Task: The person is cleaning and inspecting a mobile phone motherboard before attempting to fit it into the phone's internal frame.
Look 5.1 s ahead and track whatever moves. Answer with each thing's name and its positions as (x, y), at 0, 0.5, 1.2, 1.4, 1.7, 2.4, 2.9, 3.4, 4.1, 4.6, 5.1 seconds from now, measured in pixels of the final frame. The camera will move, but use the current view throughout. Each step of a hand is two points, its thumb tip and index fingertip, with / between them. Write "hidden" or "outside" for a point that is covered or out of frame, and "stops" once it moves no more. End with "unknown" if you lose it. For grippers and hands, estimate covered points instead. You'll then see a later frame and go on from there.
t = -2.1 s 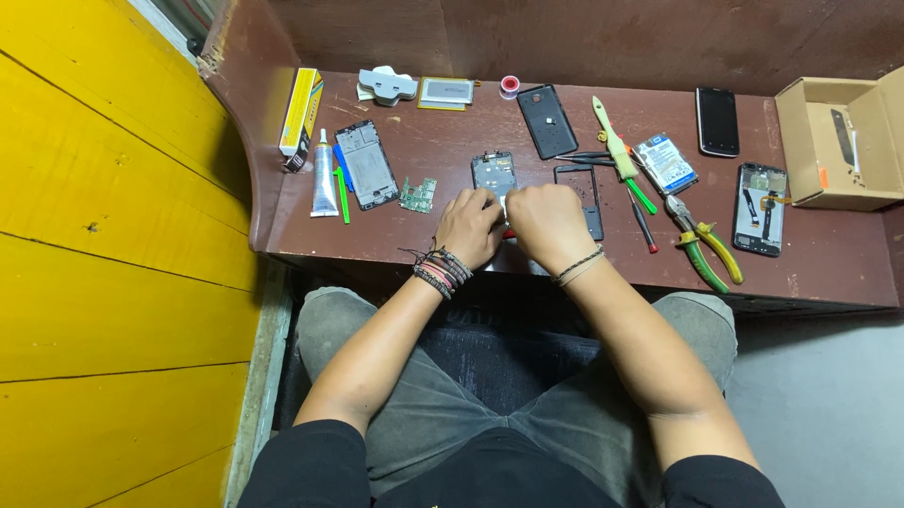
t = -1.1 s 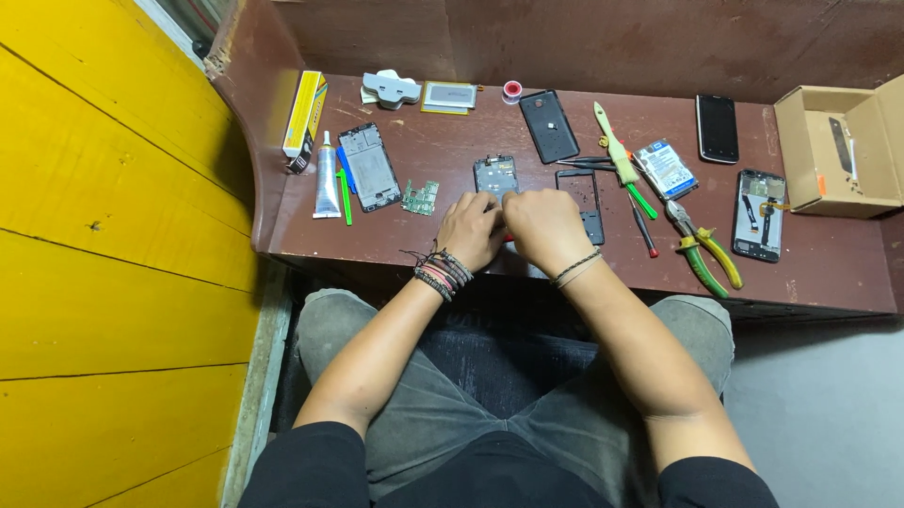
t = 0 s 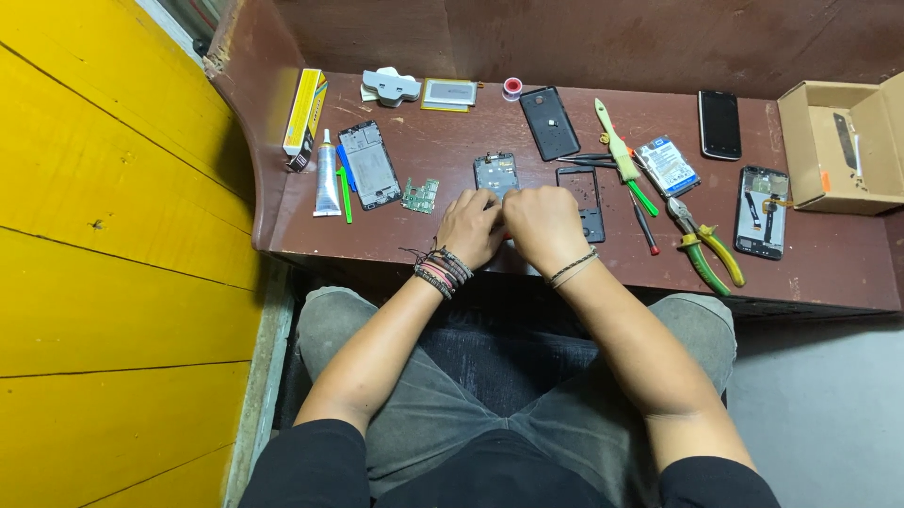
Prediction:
left hand: (503, 230)/(496, 223) (503, 231)/(497, 223) (503, 232)/(496, 223) (502, 233)/(496, 222) (503, 230)/(496, 223) (502, 231)/(498, 222) (502, 231)/(497, 220) (501, 232)/(497, 222) (502, 230)/(497, 220) (504, 218)/(487, 191) (530, 227)/(486, 186)
right hand: (525, 214)/(521, 212) (525, 212)/(521, 211) (524, 213)/(522, 211) (522, 211)/(521, 211) (523, 209)/(521, 211) (522, 210)/(520, 211) (516, 206)/(512, 212) (514, 207)/(513, 216) (517, 210)/(514, 214) (584, 182)/(575, 178) (536, 249)/(536, 223)

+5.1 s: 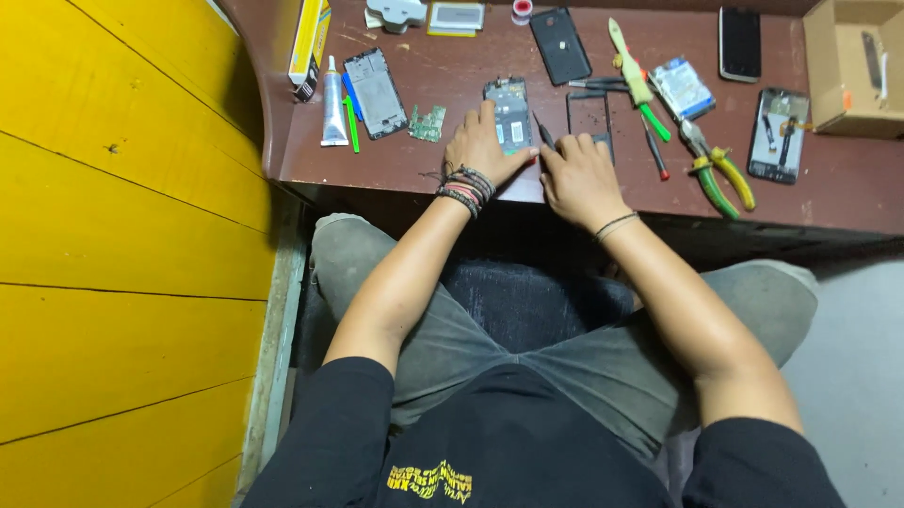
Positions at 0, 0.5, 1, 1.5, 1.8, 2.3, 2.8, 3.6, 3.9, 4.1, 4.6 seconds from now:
phone internal frame with white labels: (508, 117) (500, 107) (510, 90) (540, 46) (532, 36) (490, 46) (422, 62) (485, 92) (494, 109) (488, 122) (504, 116)
left hand: (537, 148)/(492, 107) (519, 144)/(467, 89) (504, 107)/(496, 95) (530, 87)/(521, 82) (525, 81)/(529, 76) (485, 67)/(490, 57) (436, 97)/(423, 82) (498, 116)/(482, 105) (506, 132)/(482, 117) (501, 130)/(470, 114) (509, 163)/(496, 124)
right hand: (542, 172)/(543, 144) (552, 161)/(558, 143) (554, 133)/(558, 115) (544, 85)/(543, 90) (549, 81)/(544, 84) (577, 90)/(566, 86) (604, 54)/(599, 57) (546, 128)/(549, 121) (550, 128)/(553, 118) (557, 129)/(560, 119) (552, 137)/(552, 128)

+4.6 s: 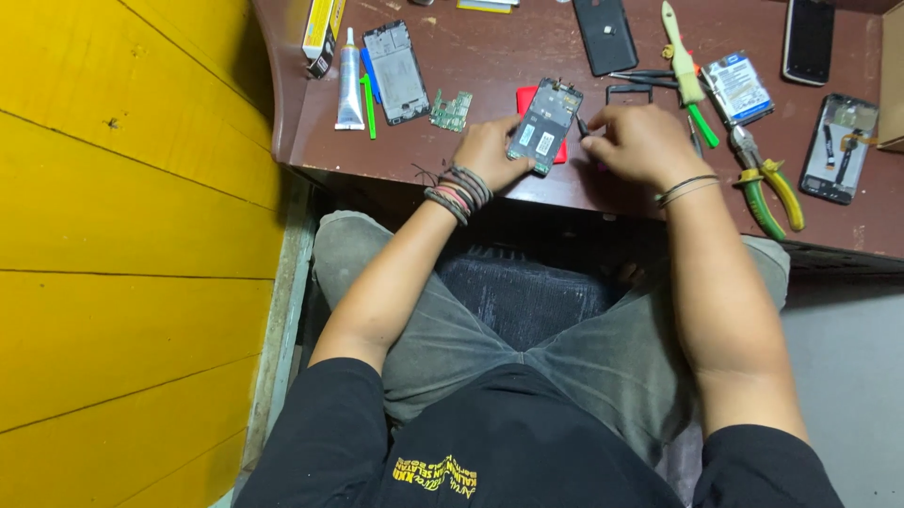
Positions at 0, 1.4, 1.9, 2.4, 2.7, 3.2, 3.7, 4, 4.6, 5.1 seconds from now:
green phone motherboard: (451, 110) (470, 120) (526, 68) (593, 65) (603, 68) (604, 68) (588, 70) (580, 64) (525, 59) (520, 62)
left hand: (540, 165)/(528, 120) (463, 137)/(464, 98) (532, 72)/(527, 53) (573, 72)/(574, 71) (580, 81)/(588, 83) (580, 86)/(586, 76) (566, 79)/(559, 33) (557, 77)/(551, 34) (512, 73)/(506, 59) (513, 71)/(502, 68)
right hand: (590, 141)/(590, 130) (582, 130)/(577, 113) (584, 99)/(579, 77) (609, 77)/(608, 67) (631, 67)/(624, 59) (632, 65)/(630, 53) (620, 77)/(623, 56) (610, 75)/(606, 61) (607, 65)/(596, 59) (582, 78)/(581, 65)

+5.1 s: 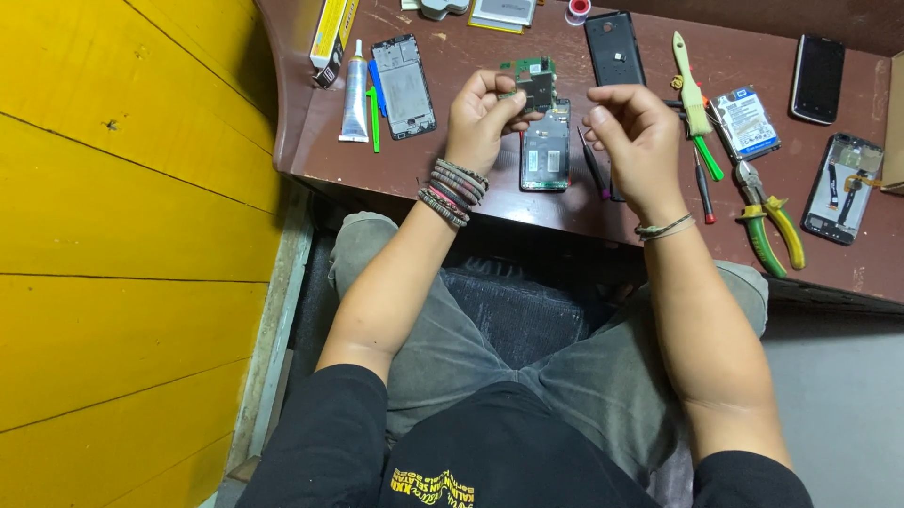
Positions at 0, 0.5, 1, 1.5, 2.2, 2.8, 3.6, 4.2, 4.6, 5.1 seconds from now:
phone internal frame with white labels: (545, 145) (545, 145) (534, 124) (534, 138) (532, 142) stops
green phone motherboard: (531, 87) (563, 116) (560, 131) (541, 138) (552, 116) (552, 115) (539, 113) stops
left hand: (524, 95)/(512, 92) (556, 136)/(548, 129) (521, 109)/(517, 93) (534, 114)/(531, 101) (528, 103)/(529, 103) (528, 124)/(528, 116) (518, 126)/(515, 126) stops
right hand: (593, 110)/(593, 95) (577, 128)/(580, 87) (587, 130)/(582, 96) (568, 134)/(555, 120) (570, 128)/(577, 109) (564, 132)/(579, 97) (563, 118)/(567, 91) (564, 118)/(566, 95) (573, 121)/(570, 94) (574, 120)/(571, 93)

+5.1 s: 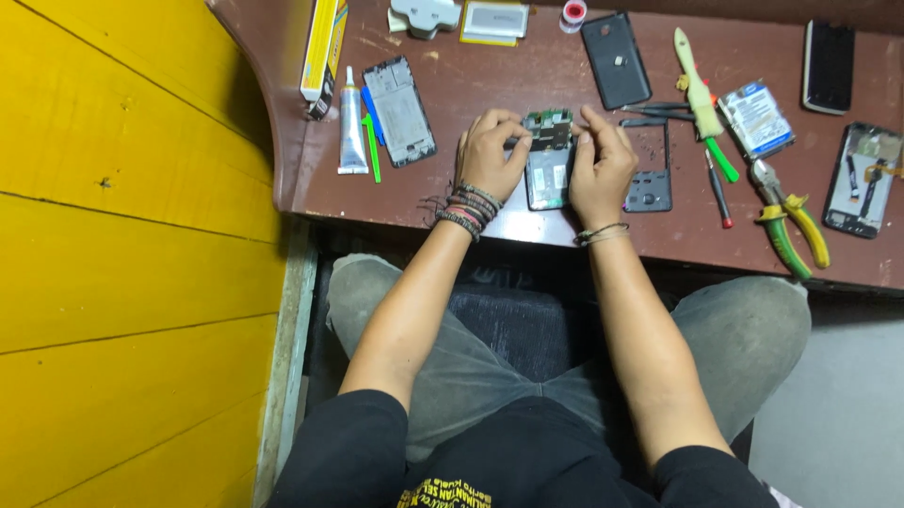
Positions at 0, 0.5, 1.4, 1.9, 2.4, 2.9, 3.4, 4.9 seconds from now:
green phone motherboard: (549, 130) (565, 119) (555, 124) (563, 136) (562, 151) (550, 137) (556, 141) (566, 126)
left hand: (527, 139)/(526, 142) (541, 135)/(544, 134) (542, 133)/(548, 96) (533, 136)/(553, 126) (525, 154)/(551, 143) (546, 144)/(541, 149) (536, 141)/(529, 155) (545, 117)/(556, 105)
right hand: (586, 134)/(581, 107) (580, 135)/(582, 116) (572, 140)/(575, 125) (580, 149)/(583, 118) (566, 156)/(567, 133) (567, 144)/(564, 145) (595, 142)/(582, 126) (572, 143)/(574, 139)

